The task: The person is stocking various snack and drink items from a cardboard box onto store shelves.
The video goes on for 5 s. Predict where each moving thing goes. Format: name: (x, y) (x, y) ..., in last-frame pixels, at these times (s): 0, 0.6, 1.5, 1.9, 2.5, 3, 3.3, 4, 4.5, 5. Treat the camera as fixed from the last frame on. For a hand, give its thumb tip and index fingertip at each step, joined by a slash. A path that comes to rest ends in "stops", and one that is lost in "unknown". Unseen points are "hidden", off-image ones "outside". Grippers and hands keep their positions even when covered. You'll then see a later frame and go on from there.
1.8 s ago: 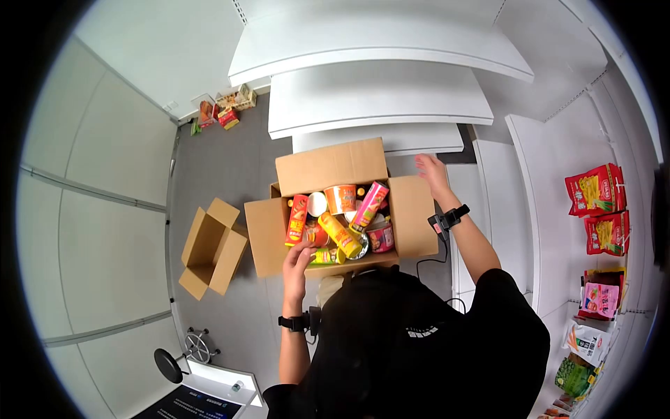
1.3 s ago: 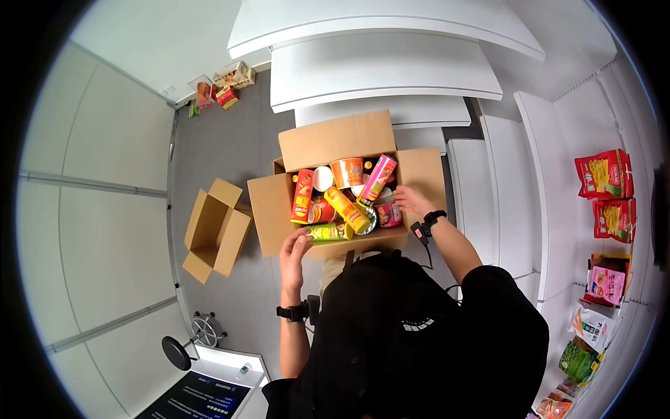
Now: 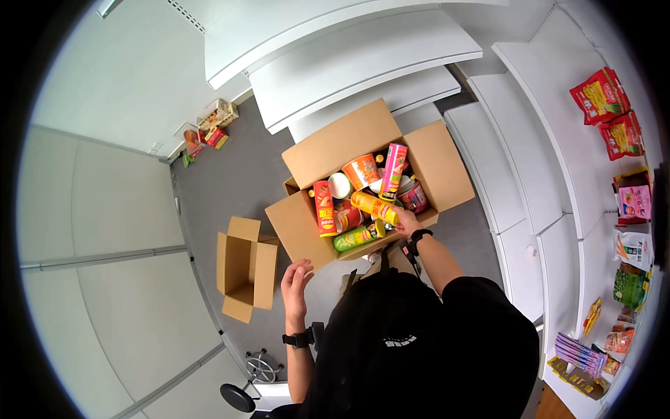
yellow Lay's chip can: (375, 207) (363, 225) (434, 183) (524, 100) (484, 49) hidden hidden hidden hidden hidden
left hand: (301, 268)/(305, 261) (326, 235)/(315, 219) (373, 212)/(375, 193) (443, 158)/(440, 139) (433, 126)/(421, 110) (376, 143)/(369, 125) (378, 140)/(372, 123) (365, 176)/(356, 163) (363, 183)/(356, 171) (361, 191)/(354, 178)
right hand: (391, 206)/(392, 213) (408, 192)/(410, 176) (453, 124)/(436, 117) (483, 131)/(469, 100) (456, 108)/(440, 73) outside unknown

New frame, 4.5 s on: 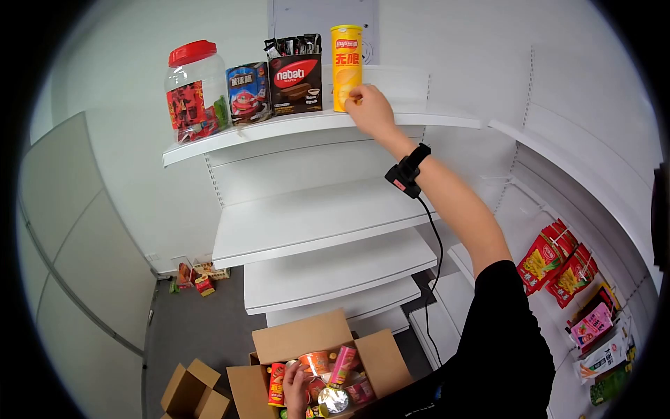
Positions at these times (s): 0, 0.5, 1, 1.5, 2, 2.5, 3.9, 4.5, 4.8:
pink Lay's chip can: (341, 367) (341, 367) (341, 367) (341, 367) (341, 367) hidden (345, 368) (356, 348) (360, 339)
left hand: (299, 372)/(298, 362) (297, 376)/(296, 367) (294, 383)/(293, 374) (297, 389)/(296, 381) (305, 395)/(308, 395) unknown
right hand: (349, 101)/(354, 95) (343, 103)/(345, 100) (336, 109)/(341, 110) (342, 126)/(344, 113) (345, 145)/(348, 115) unknown

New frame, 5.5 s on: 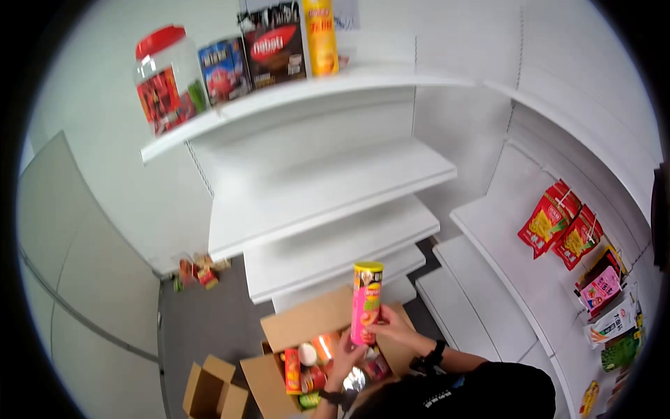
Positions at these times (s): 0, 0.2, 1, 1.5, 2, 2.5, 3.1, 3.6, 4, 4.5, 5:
pink Lay's chip can: (366, 304) (376, 279) (405, 65) (367, 29) (357, 34) (353, 33) (350, 34) (354, 68) stops
left hand: (366, 345)/(356, 326) (361, 345)/(351, 327) (356, 349)/(351, 338) (345, 352)/(338, 342) (339, 356)/(331, 346) (339, 355)/(329, 344) (339, 357)/(329, 347) (345, 364)/(339, 355) (332, 371)/(330, 366) (320, 387)/(322, 389) (303, 390)/(303, 393)
right hand: (368, 327)/(368, 306) (378, 307)/(380, 282) (403, 94)/(415, 74) (363, 46)/(386, 36) (358, 53)/(379, 46) (352, 68)/(359, 63) (340, 73)/(348, 74) (357, 100)/(360, 88) (368, 254)/(370, 254) (401, 328)/(401, 336) (409, 346)/(410, 353)

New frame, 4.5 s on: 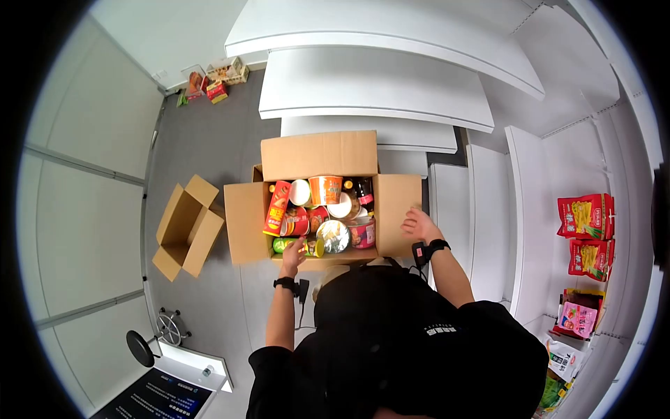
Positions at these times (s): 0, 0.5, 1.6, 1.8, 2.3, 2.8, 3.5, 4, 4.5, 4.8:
red Lay's chip can: (276, 207) (276, 207) (276, 207) (276, 208) (302, 203) (398, 200) (452, 183) (430, 172) (451, 177) (528, 122)
left hand: (302, 238)/(303, 239) (281, 235)/(280, 237) (269, 226)/(273, 226) (262, 224)/(269, 224) (274, 206)/(270, 213) (328, 186)/(317, 175) (374, 214)/(373, 189) (370, 202)/(364, 179) (373, 203)/(360, 171) (341, 195)/(329, 172)
right hand: (411, 207)/(405, 214) (411, 231)/(406, 237) (420, 228)/(414, 232) (420, 228)/(418, 234) (421, 220)/(425, 228) (379, 201)/(379, 185) (388, 193)/(384, 173) (370, 200)/(385, 167) (394, 193)/(409, 159) (479, 152)/(497, 119)

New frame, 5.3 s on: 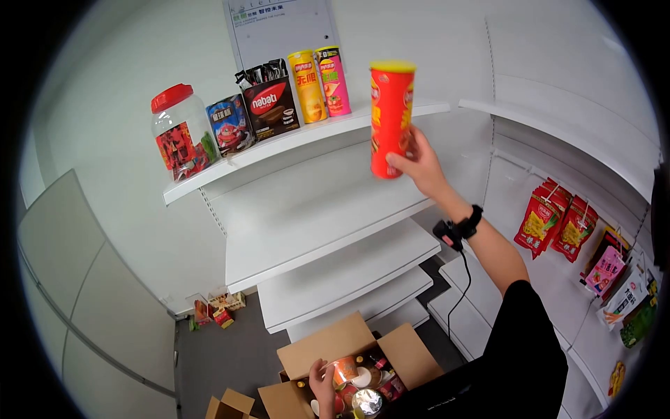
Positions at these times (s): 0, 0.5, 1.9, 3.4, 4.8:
red Lay's chip can: (390, 120) (367, 66) (352, 75) hidden hidden
left hand: (331, 368)/(320, 361) (321, 374)/(313, 368) (329, 388)/(314, 377) (330, 391)/(324, 389) (354, 411)/(351, 414)
right hand: (391, 157)/(400, 124) (364, 92)/(380, 73) (354, 107)/(363, 100) (373, 221)/(372, 214) (409, 351)/(405, 360)

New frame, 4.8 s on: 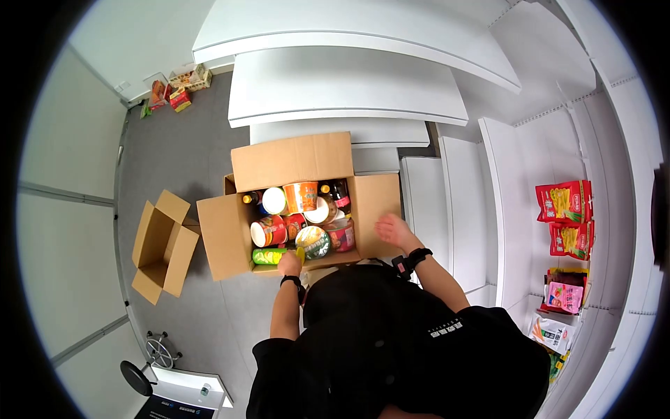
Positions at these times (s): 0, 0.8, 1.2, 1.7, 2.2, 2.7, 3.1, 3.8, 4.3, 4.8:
green Lay's chip can: (276, 256) (306, 235) (322, 226) (346, 215) (387, 185) (438, 166) (491, 144) (579, 122) (614, 114) hidden
left hand: (298, 255)/(293, 256) (297, 239)/(298, 242) (300, 229)/(306, 226) (297, 223)/(304, 228) (304, 229)/(312, 226) (304, 226)/(312, 225) (304, 225)/(312, 224) (305, 227)/(311, 224) (305, 223)/(312, 222) (307, 220)/(314, 218)
right hand: (388, 213)/(377, 219) (365, 213)/(356, 217) (340, 239)/(338, 216) (346, 232)/(348, 208) (391, 196)/(387, 175) (440, 176)/(433, 154) (493, 156)/(482, 129) (583, 135)/(551, 96) (618, 127)/(581, 76) unknown

